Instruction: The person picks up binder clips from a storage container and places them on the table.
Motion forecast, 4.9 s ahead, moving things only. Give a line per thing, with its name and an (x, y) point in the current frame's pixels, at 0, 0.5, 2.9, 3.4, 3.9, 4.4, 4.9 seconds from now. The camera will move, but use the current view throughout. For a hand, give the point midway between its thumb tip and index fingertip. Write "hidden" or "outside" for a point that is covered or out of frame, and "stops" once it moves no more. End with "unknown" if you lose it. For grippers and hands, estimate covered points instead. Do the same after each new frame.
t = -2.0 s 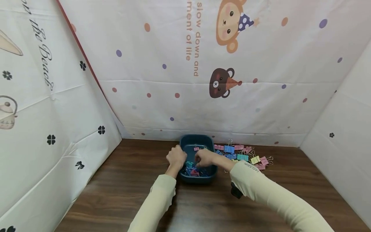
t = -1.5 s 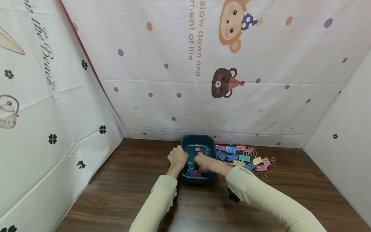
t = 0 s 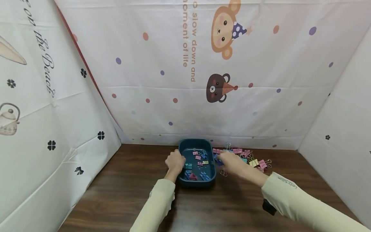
large blue binder clip: (219, 161) (224, 175) hidden (229, 174) stops
large blue binder clip: (204, 176) (204, 176) hidden (204, 166) (232, 168) (239, 173) (239, 174)
right hand: (220, 167) (226, 178) (201, 178) (206, 169) (233, 172) (241, 177) (242, 178)

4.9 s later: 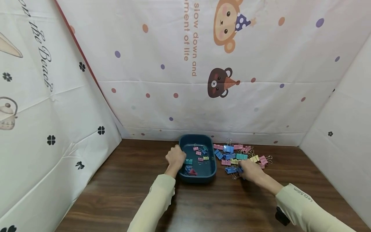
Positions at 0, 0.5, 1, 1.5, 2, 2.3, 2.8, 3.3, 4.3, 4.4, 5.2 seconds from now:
teal binder clip: (189, 162) (189, 162) (189, 162) (189, 162) (186, 164) (188, 163) (190, 160) (194, 148) (227, 179) (226, 181) (230, 176)
right hand: (243, 174) (234, 165) (203, 155) (187, 161) (190, 170) (191, 171) (191, 168) (194, 152) (226, 181) (226, 181) (226, 169)

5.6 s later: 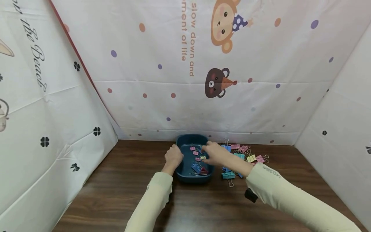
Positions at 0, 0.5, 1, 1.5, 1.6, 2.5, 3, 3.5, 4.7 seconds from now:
large pink binder clip: (203, 170) (204, 169) (206, 168) (207, 167) (210, 165) (250, 178) stops
right hand: (204, 160) (198, 173) (199, 171) (206, 164) (210, 162) (254, 176) (255, 175) (248, 161) (192, 172)

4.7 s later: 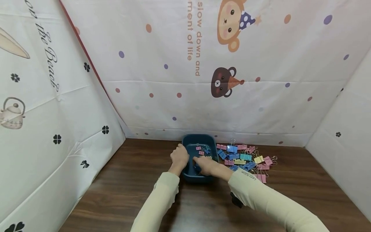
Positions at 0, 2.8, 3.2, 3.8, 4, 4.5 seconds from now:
large blue binder clip: (197, 168) (264, 154) stops
right hand: (198, 171) (266, 149) unknown

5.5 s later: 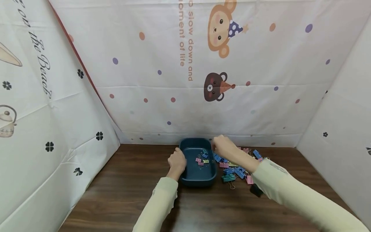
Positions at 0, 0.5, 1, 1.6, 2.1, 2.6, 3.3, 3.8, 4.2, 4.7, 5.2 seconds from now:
small pink binder clip: (213, 148) hidden hidden hidden (239, 183) stops
small pink binder clip: (198, 160) (198, 160) (198, 160) (198, 160) (198, 160) (198, 160) hidden hidden (200, 147) (232, 165) (240, 188)
right hand: (216, 152) (238, 180) (240, 187) (238, 183) (223, 160) (197, 153) (197, 162) (196, 161) (202, 153) (231, 166) (239, 191)

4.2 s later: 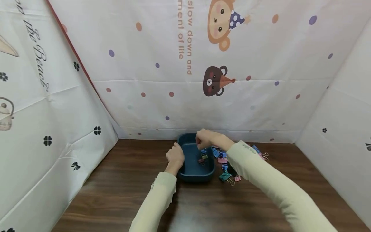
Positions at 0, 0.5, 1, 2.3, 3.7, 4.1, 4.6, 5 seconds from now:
small pink binder clip: (199, 142) (231, 161) (238, 184) stops
small pink binder clip: (201, 160) (201, 160) (201, 160) (201, 160) hidden (210, 151) (238, 169) hidden
right hand: (201, 149) (229, 162) (237, 187) (201, 156) (199, 154) (214, 155) (241, 176) (245, 185)

